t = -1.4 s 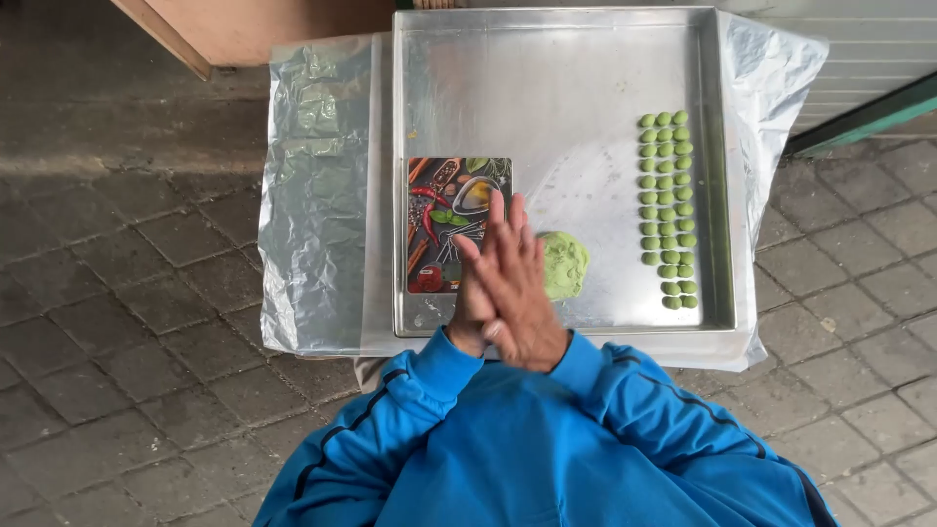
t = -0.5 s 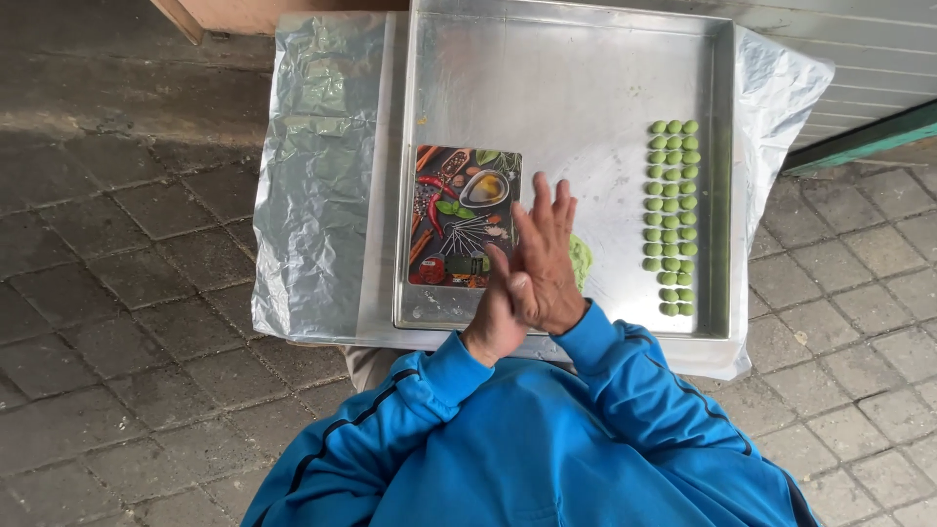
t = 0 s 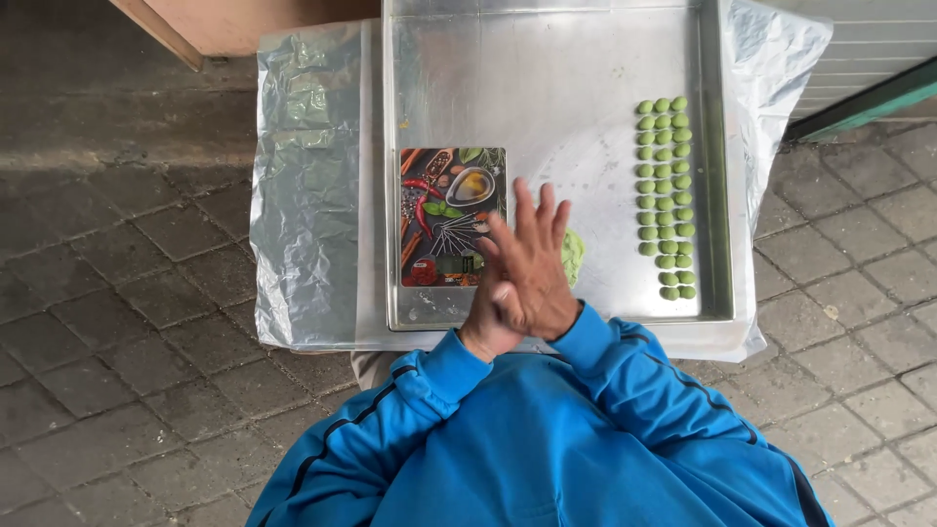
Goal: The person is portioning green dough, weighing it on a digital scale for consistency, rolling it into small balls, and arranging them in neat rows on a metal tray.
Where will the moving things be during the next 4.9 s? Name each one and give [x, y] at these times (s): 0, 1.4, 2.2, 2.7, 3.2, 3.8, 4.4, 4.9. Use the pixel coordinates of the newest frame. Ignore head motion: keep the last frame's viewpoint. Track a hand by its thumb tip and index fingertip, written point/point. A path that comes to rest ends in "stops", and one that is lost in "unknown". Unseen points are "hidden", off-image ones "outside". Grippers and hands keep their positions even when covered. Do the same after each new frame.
left hand: [478, 270]/[525, 218] [448, 238]/[505, 216] [455, 239]/[510, 220] [448, 242]/[502, 221] [477, 245]/[515, 228] [515, 241]/[518, 233] [567, 275]/[563, 278] [557, 274]/[563, 272]
right hand: [505, 297]/[499, 208] [626, 282]/[637, 275] [644, 276]/[658, 265] [666, 292]/[652, 272] [678, 289]/[666, 274] [565, 287]/[580, 275] [567, 276]/[572, 264] [556, 278]/[573, 268]

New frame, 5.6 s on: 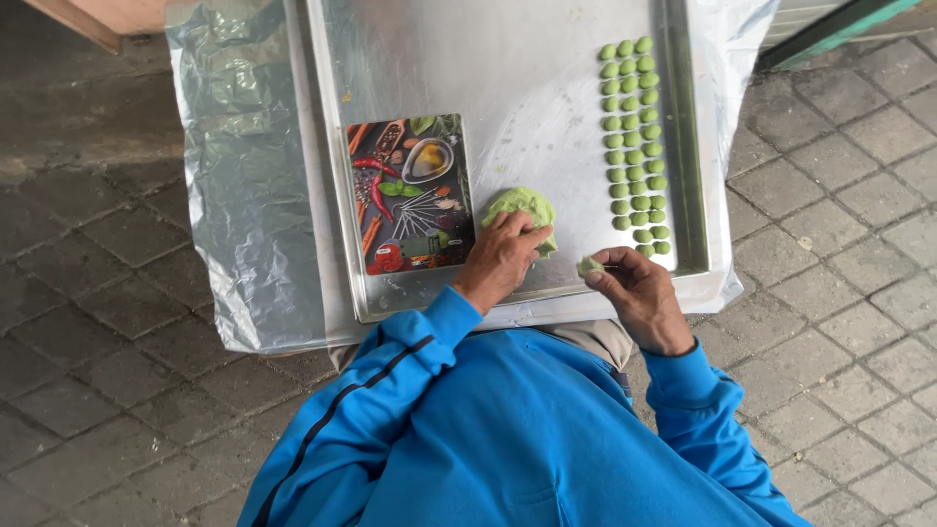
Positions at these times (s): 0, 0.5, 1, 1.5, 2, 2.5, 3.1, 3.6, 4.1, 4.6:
small green dough piece: [589, 268] [520, 242] [415, 175] [409, 184] [409, 184] [409, 184] [478, 226] [485, 259] [416, 179] [413, 188]
left hand: [533, 250]/[548, 232] [515, 243]/[518, 229] [403, 181]/[405, 175] [330, 188]/[324, 152] [329, 190]/[332, 156] [360, 184]/[356, 156] [477, 229]/[480, 220] [490, 259]/[495, 252] [419, 178]/[412, 170] [361, 182]/[366, 152]
right hand: [583, 271]/[587, 262] [530, 241]/[535, 240] [534, 253]/[536, 257] [548, 256]/[544, 260] [545, 259]/[540, 261] [542, 261]/[540, 264] [515, 248]/[518, 230] [523, 243]/[527, 239] [549, 237]/[535, 233] [568, 259]/[562, 261]

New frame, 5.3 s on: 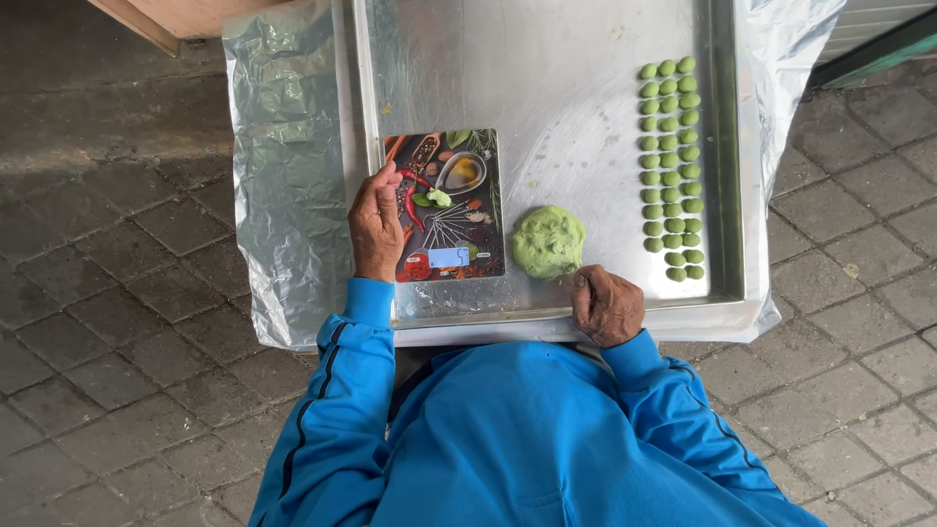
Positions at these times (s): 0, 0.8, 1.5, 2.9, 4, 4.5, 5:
small green dough piece: [439, 198] [443, 199] [509, 287] [503, 281] [500, 278] [512, 286] [506, 273]
left hand: [384, 188]/[395, 164] [451, 203]/[440, 190] [500, 284]/[500, 272] [497, 269]/[507, 261] [485, 268]/[503, 276] [502, 274]/[513, 277] [510, 278]/[506, 265]
right hand: [583, 278]/[581, 284] [585, 263]/[580, 277] [517, 289]/[502, 278] [492, 298]/[495, 269] [501, 287]/[505, 282] [519, 289]/[509, 287] [515, 270]/[506, 291]

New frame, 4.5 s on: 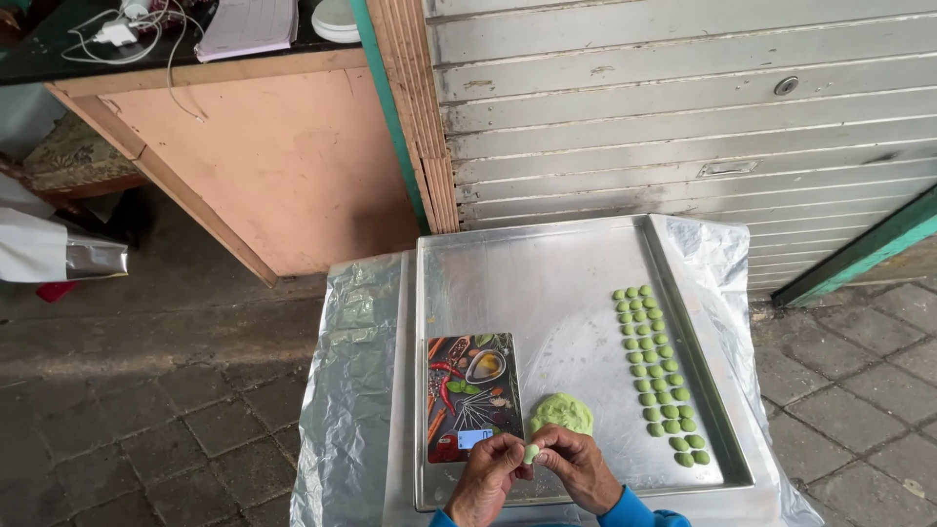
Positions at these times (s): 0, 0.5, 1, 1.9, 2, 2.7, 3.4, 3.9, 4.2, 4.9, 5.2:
small green dough piece: [530, 454] [525, 442] [517, 454] [533, 459] [532, 459] [531, 458] [518, 452] [511, 461] [519, 446] [527, 456] [530, 446]
left hand: [522, 446]/[532, 452] [528, 446]/[525, 438] [510, 446]/[520, 467] [524, 460]/[523, 465] [525, 459]/[524, 463] [518, 453]/[532, 458] [509, 447]/[523, 449] [501, 449]/[512, 458] [508, 452]/[520, 443] [516, 447]/[523, 454] [526, 453]/[528, 450]
right hand: [536, 453]/[528, 455] [532, 441]/[526, 465] [510, 465]/[511, 457] [519, 474]/[543, 464] [519, 476]/[539, 465] [531, 466]/[534, 461] [516, 458]/[520, 456] [510, 462]/[501, 458] [519, 450]/[511, 442] [528, 454]/[523, 455] [539, 445]/[531, 446]

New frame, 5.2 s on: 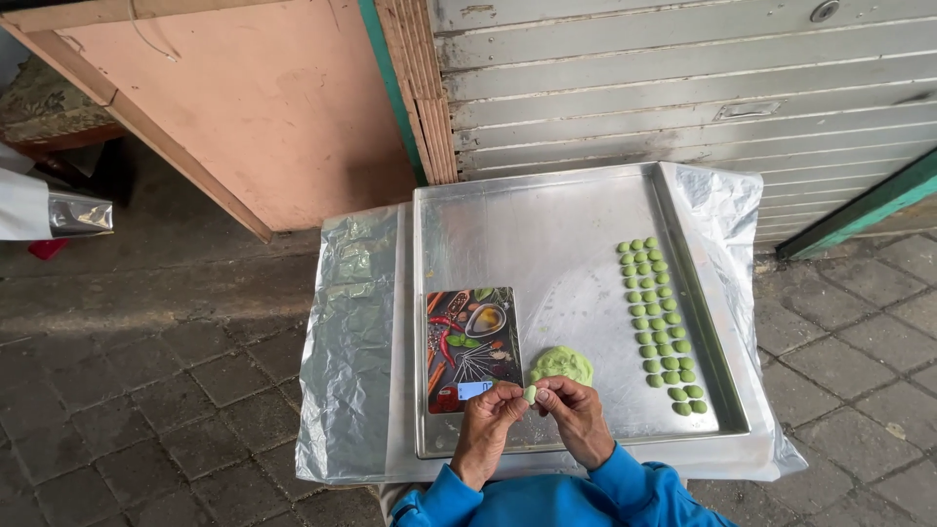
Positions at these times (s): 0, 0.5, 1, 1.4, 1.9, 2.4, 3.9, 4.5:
small green dough piece: [531, 394] [524, 396] [527, 409] [518, 403] [520, 409] [530, 397] [516, 405] [527, 390]
left hand: [527, 400]/[529, 397] [515, 394]/[524, 400] [514, 400]/[524, 407] [508, 395]/[522, 403] [510, 400]/[524, 418] [526, 399]/[534, 400] [504, 399]/[514, 402] [524, 394]/[523, 382]
right hand: [540, 392]/[532, 394] [518, 409]/[516, 388] [516, 423]/[536, 414] [521, 412]/[515, 396] [521, 419]/[518, 409] [540, 403]/[526, 392] [519, 408]/[510, 403] [530, 405]/[519, 400]

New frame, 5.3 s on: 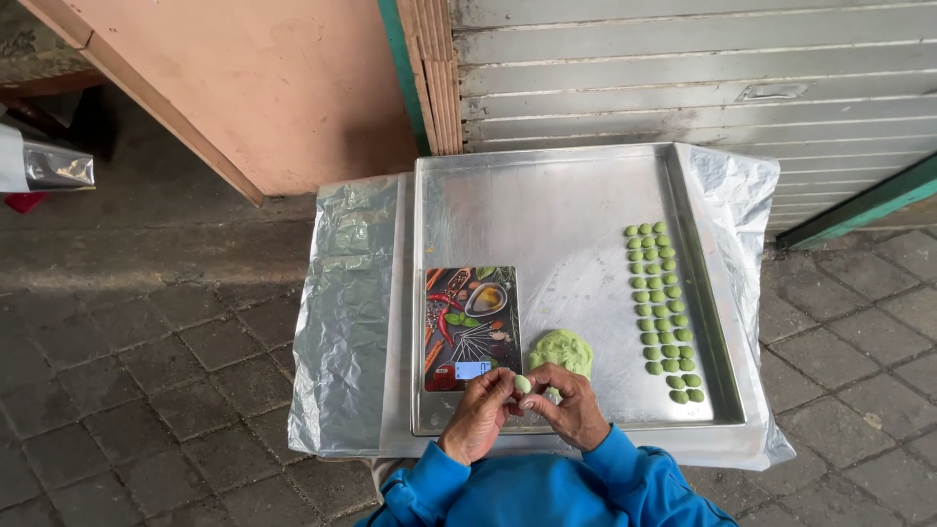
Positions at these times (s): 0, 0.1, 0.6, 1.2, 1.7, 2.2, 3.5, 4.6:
left hand: [513, 379]/[522, 388] [512, 380]/[524, 388] [511, 383]/[522, 381] [514, 390]/[521, 396] [518, 391]/[525, 399] [536, 389]/[541, 382] [521, 384]/[535, 374] [504, 364]/[524, 312]
right hand: [522, 402]/[521, 393] [525, 398]/[517, 380] [519, 392]/[521, 385] [527, 397]/[517, 395] [539, 396]/[521, 386] [544, 379]/[533, 404] [533, 377]/[528, 366] [513, 431]/[497, 354]

